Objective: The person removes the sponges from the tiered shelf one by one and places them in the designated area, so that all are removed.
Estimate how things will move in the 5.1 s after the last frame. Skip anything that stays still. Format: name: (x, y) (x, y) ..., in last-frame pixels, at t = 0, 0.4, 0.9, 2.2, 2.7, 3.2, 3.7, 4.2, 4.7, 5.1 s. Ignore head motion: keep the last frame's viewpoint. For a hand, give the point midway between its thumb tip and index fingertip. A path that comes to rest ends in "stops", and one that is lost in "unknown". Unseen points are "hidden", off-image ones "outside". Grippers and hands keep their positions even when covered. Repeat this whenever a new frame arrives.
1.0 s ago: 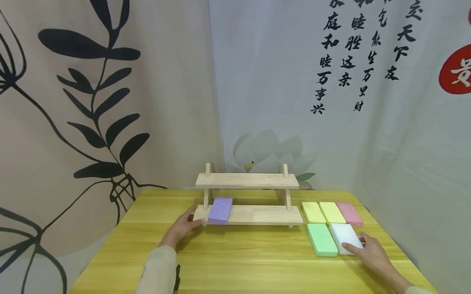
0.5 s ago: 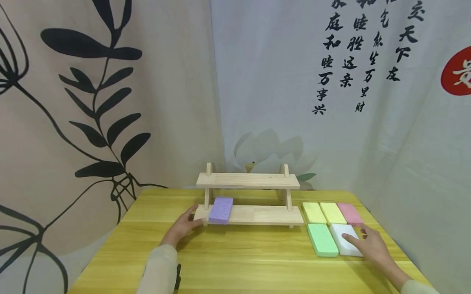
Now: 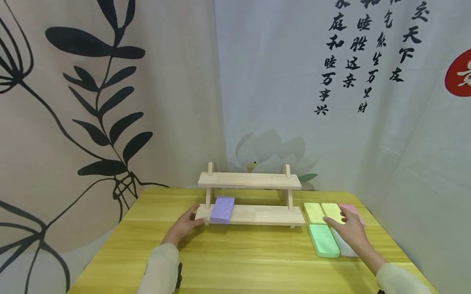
purple sponge: (222, 210) (222, 210) (222, 210) (223, 208) (224, 208) (225, 208) (233, 209) (249, 210) (269, 211) (293, 214)
right hand: (328, 212) (295, 205) (258, 205) (217, 211) (219, 213) (221, 214) (228, 215) (247, 216) (269, 216) (293, 219)

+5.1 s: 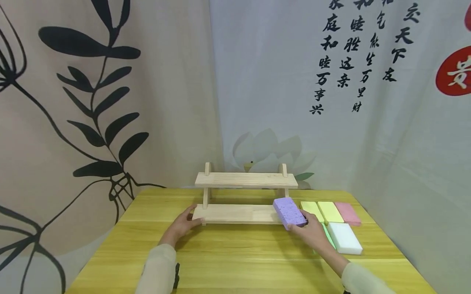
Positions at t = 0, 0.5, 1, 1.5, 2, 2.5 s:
purple sponge: (290, 213) (317, 213) (344, 216) (362, 223) (369, 230) (368, 236)
right hand: (290, 218) (317, 218) (345, 220) (363, 227) (369, 234) (370, 239)

